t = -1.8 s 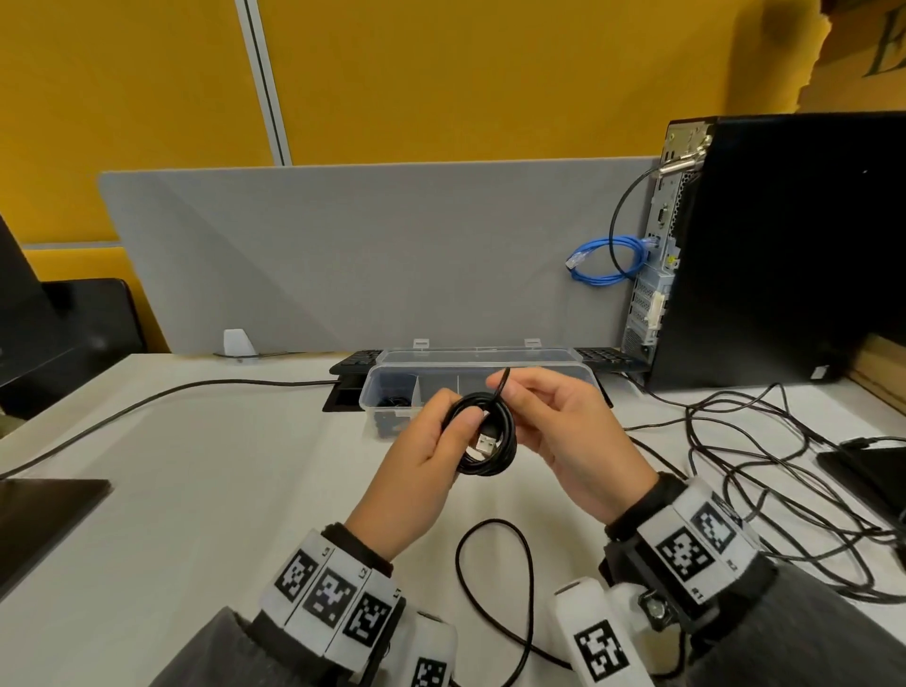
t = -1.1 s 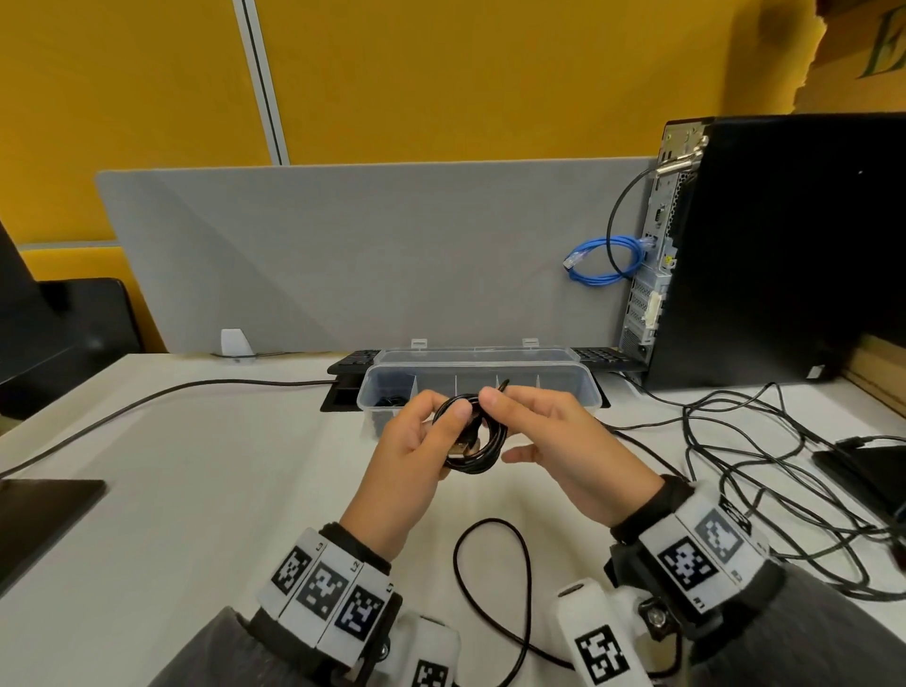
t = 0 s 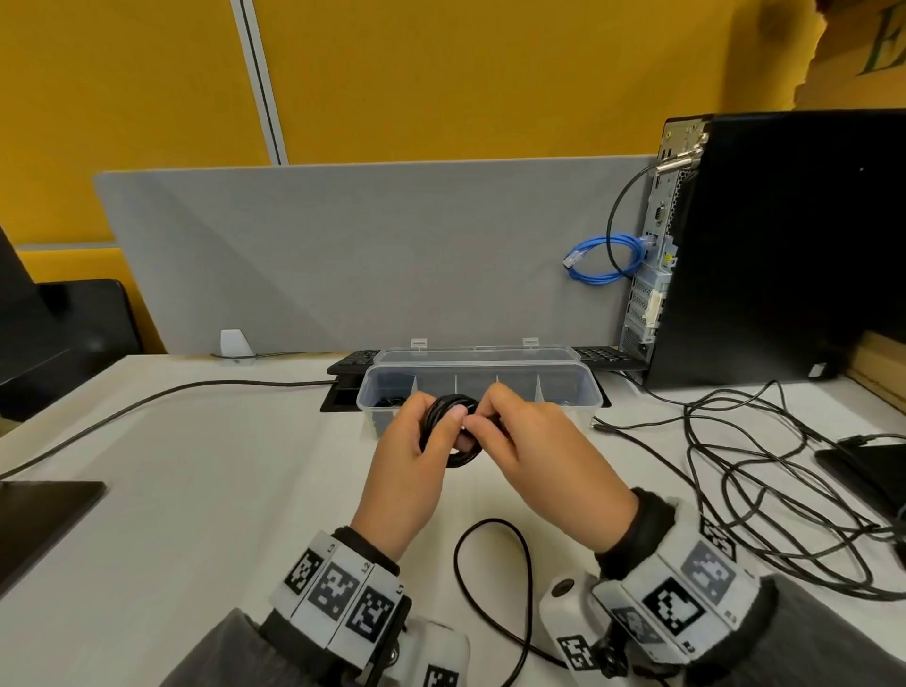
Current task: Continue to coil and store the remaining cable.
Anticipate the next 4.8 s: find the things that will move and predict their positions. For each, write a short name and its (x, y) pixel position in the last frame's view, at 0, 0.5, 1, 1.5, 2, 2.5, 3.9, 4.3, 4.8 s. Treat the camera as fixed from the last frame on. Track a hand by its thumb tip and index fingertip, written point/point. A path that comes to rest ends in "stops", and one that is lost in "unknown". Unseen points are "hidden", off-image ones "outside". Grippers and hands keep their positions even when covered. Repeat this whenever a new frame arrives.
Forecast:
black USB cable: (452, 429) (446, 424) (439, 414) (460, 417) (465, 421) (451, 412) (427, 404) (431, 411) (431, 411)
black USB cable: (521, 595) (521, 595) (521, 595) (521, 595) (521, 595) (521, 595) (508, 554) (513, 499) (607, 377)
left hand: (457, 402)/(462, 418) (459, 404)/(461, 414) (447, 386)/(458, 389) (458, 386)/(462, 391) (520, 460)/(513, 399) (500, 430)/(500, 396) (423, 385)/(431, 380) (563, 486)/(512, 377) (457, 368)/(473, 410)
right hand: (460, 410)/(474, 427) (469, 438)/(482, 454) (490, 398)/(485, 414) (481, 387)/(446, 390) (470, 405)/(466, 403) (467, 405)/(457, 398) (495, 543)/(520, 528) (511, 357)/(497, 384) (641, 306)/(669, 295)

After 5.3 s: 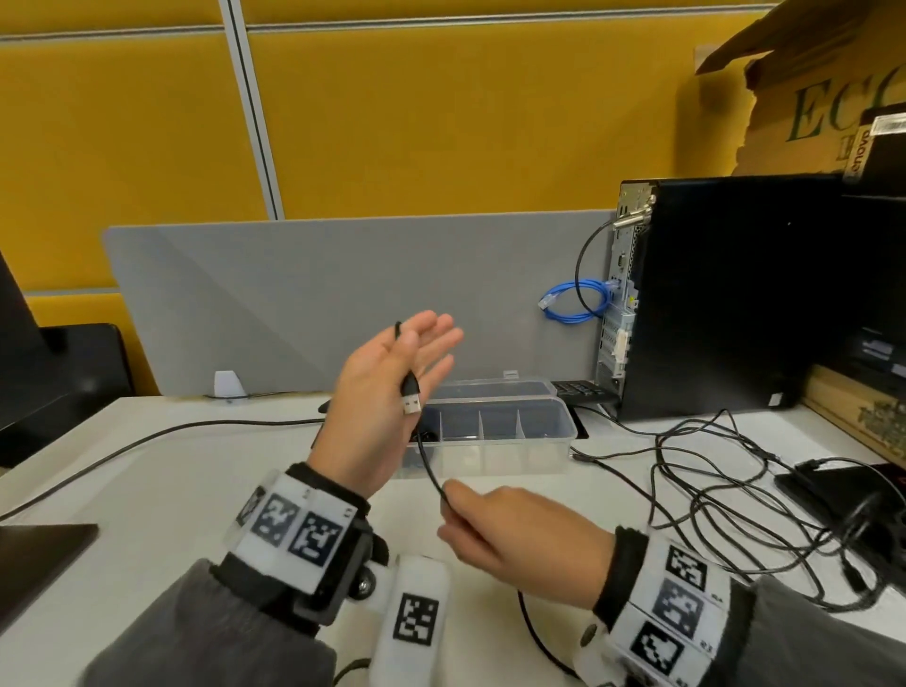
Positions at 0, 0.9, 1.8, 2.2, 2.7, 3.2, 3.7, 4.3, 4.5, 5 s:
black USB cable: (433, 479) (488, 420) (453, 367) (436, 399) (462, 398) (393, 407) (453, 434) (469, 440) (457, 377) (450, 438)
left hand: (411, 329)/(442, 317) (456, 437)/(439, 499) (335, 353)/(345, 394) (445, 360)/(482, 384) (468, 358)/(516, 356) (383, 406)/(362, 447) (446, 380)/(463, 447) (499, 426)/(522, 457) (461, 331)/(498, 341) (478, 404)/(504, 443)
right hand: (431, 527)/(453, 525) (557, 405)/(580, 432) (641, 453)/(647, 428) (460, 425)/(446, 422) (456, 466)/(457, 486) (650, 386)/(638, 396) (483, 408)/(467, 425) (509, 396)/(503, 412) (457, 490)/(462, 481) (558, 416)/(564, 431)

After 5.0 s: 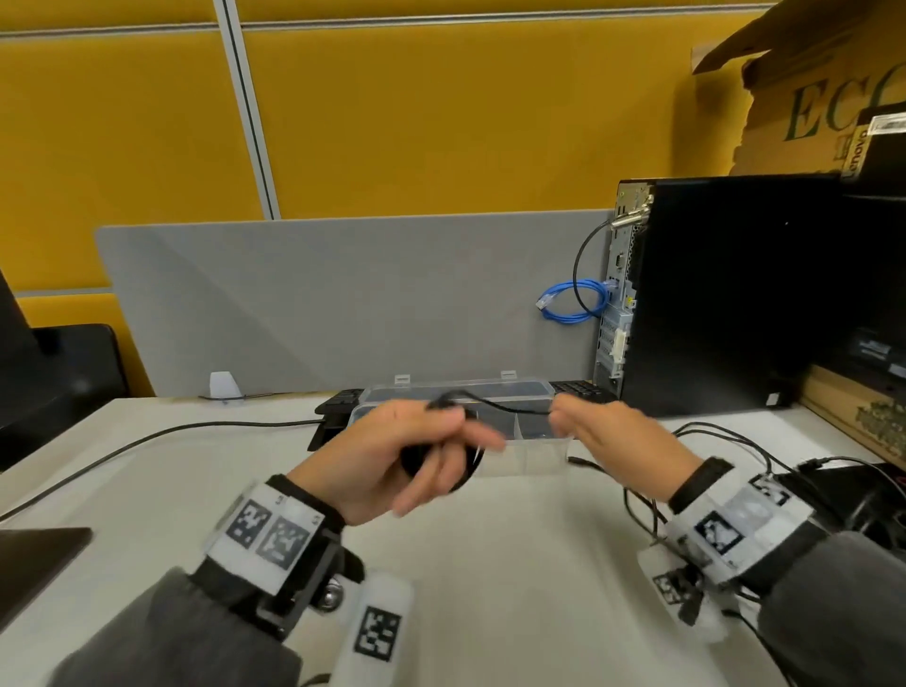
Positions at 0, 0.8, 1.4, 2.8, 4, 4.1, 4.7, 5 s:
black USB cable: (447, 442) (367, 412) (446, 479) (474, 452) (466, 422) (466, 422) (468, 435) (479, 429)
left hand: (476, 406)/(502, 446) (393, 417)/(358, 442) (488, 442)/(475, 497) (449, 411)/(477, 410) (483, 426)/(470, 400) (485, 427)/(471, 400) (467, 416)/(468, 391) (468, 402)/(481, 387)
right hand: (556, 418)/(562, 432) (559, 418)/(560, 445) (479, 425)/(469, 430) (486, 435)/(457, 431) (499, 431)/(484, 442) (496, 438)/(490, 453) (494, 437)/(495, 469) (518, 390)/(501, 390)

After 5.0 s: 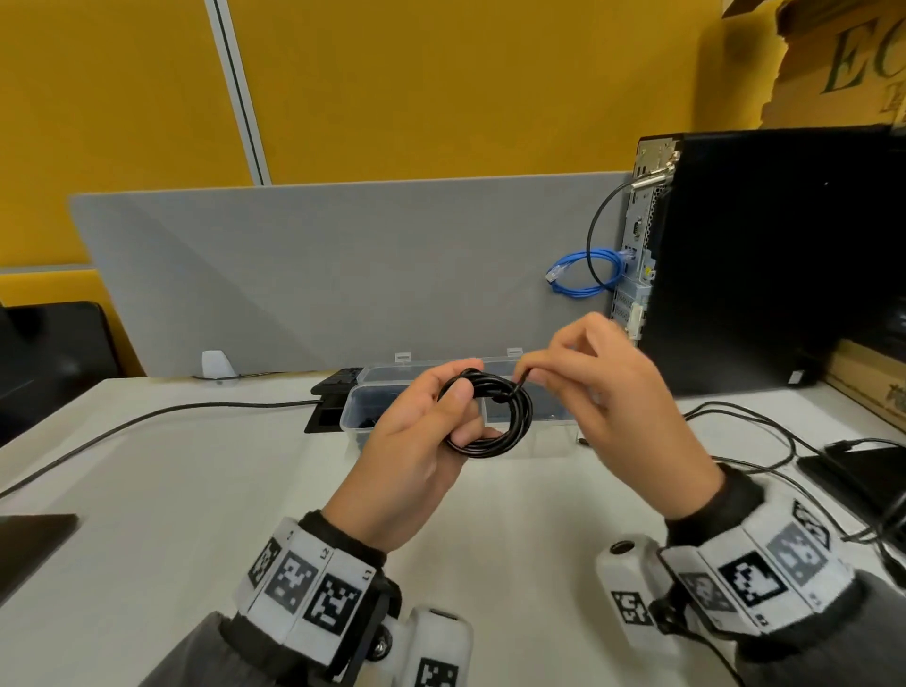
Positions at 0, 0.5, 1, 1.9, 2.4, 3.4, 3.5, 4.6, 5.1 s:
black USB cable: (487, 414) (482, 417) (482, 439) (458, 357) (456, 404) (461, 435) stops
black USB cable: (757, 453) (757, 453) (757, 453) (757, 453) (757, 453) (727, 492) (733, 497) (813, 466) hidden
left hand: (474, 383)/(489, 366) (473, 383)/(487, 375) (512, 477)/(504, 394) (461, 413)/(453, 373) (443, 432)/(443, 429) (440, 435)/(442, 433) (435, 439)/(439, 431) (356, 290)/(354, 307) (476, 278)/(502, 310)
right hand: (530, 369)/(510, 368) (488, 406)/(490, 386) (482, 424)/(495, 423) (465, 329)/(461, 339) (460, 398)/(455, 391) (698, 488)/(699, 475) (709, 481)/(694, 456) (793, 396)/(769, 393) (536, 394)/(510, 362)

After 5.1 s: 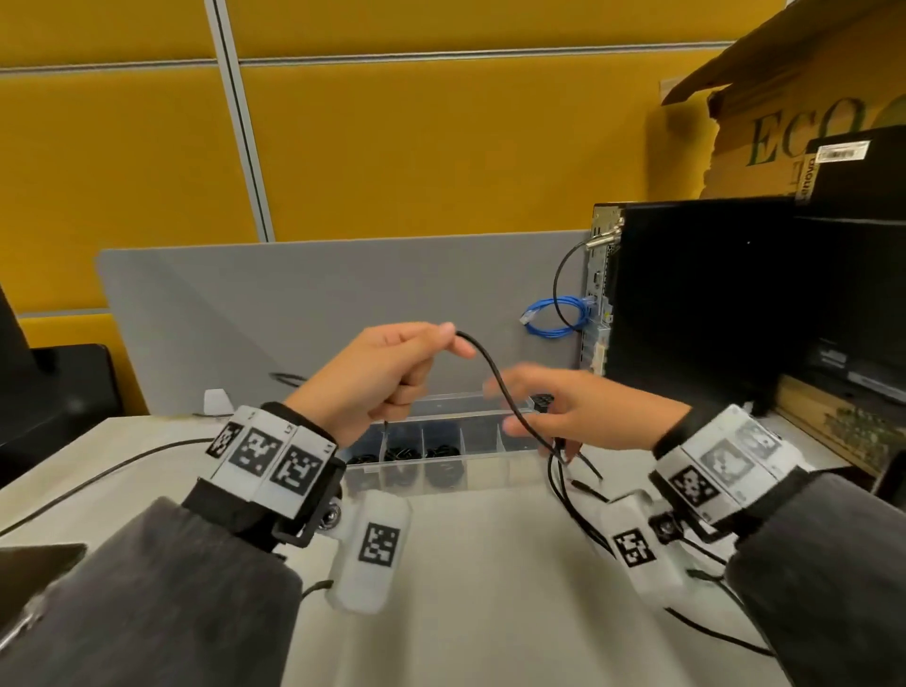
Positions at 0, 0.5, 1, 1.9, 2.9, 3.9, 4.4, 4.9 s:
black USB cable: (527, 422) (552, 419) (517, 319) (425, 428) (447, 403) (444, 350) (434, 382) (433, 377)
left hand: (449, 327)/(471, 352) (389, 381)/(400, 404) (402, 360)/(412, 385) (406, 361)/(419, 344) (461, 354)/(476, 358) (302, 332)/(282, 368) (441, 375)/(438, 412) (440, 343)/(460, 348)
right hand: (502, 422)/(482, 395) (658, 315)/(676, 337) (608, 294)/(607, 334) (433, 451)/(440, 484) (444, 472)/(446, 499) (637, 376)/(644, 390) (493, 398)/(465, 378) (456, 458)/(443, 465)

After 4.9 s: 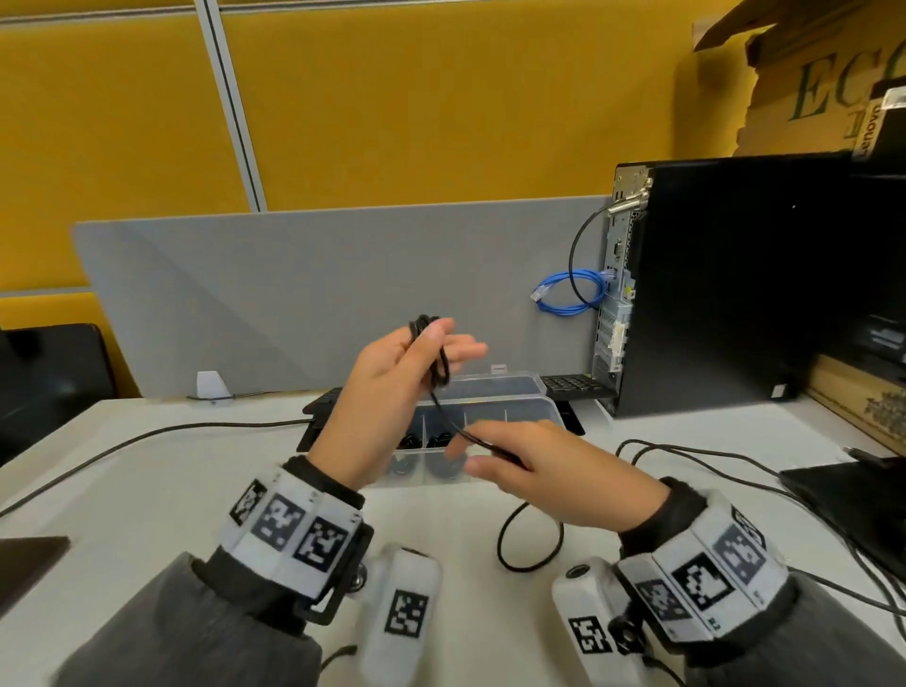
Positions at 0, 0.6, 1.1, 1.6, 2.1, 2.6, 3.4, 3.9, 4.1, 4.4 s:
black USB cable: (433, 363) (422, 371) (443, 376) (451, 426) (465, 419) (454, 417) (427, 405) (449, 405) (449, 412) (462, 422)
left hand: (440, 322)/(465, 328) (473, 358)/(456, 381) (437, 339)/(446, 366) (446, 378)/(444, 406) (446, 378)/(459, 398) (440, 381)/(446, 402) (429, 375)/(427, 383) (458, 387)/(451, 384) (460, 386)/(441, 390) (461, 379)/(460, 410)
right hand: (460, 454)/(446, 461) (460, 435)/(464, 457) (467, 388)/(463, 424) (468, 411)/(469, 438) (496, 387)/(474, 386) (473, 400)/(458, 379) (475, 415)/(467, 407) (456, 406)/(446, 412) (458, 417)/(432, 416) (527, 356)/(512, 374)

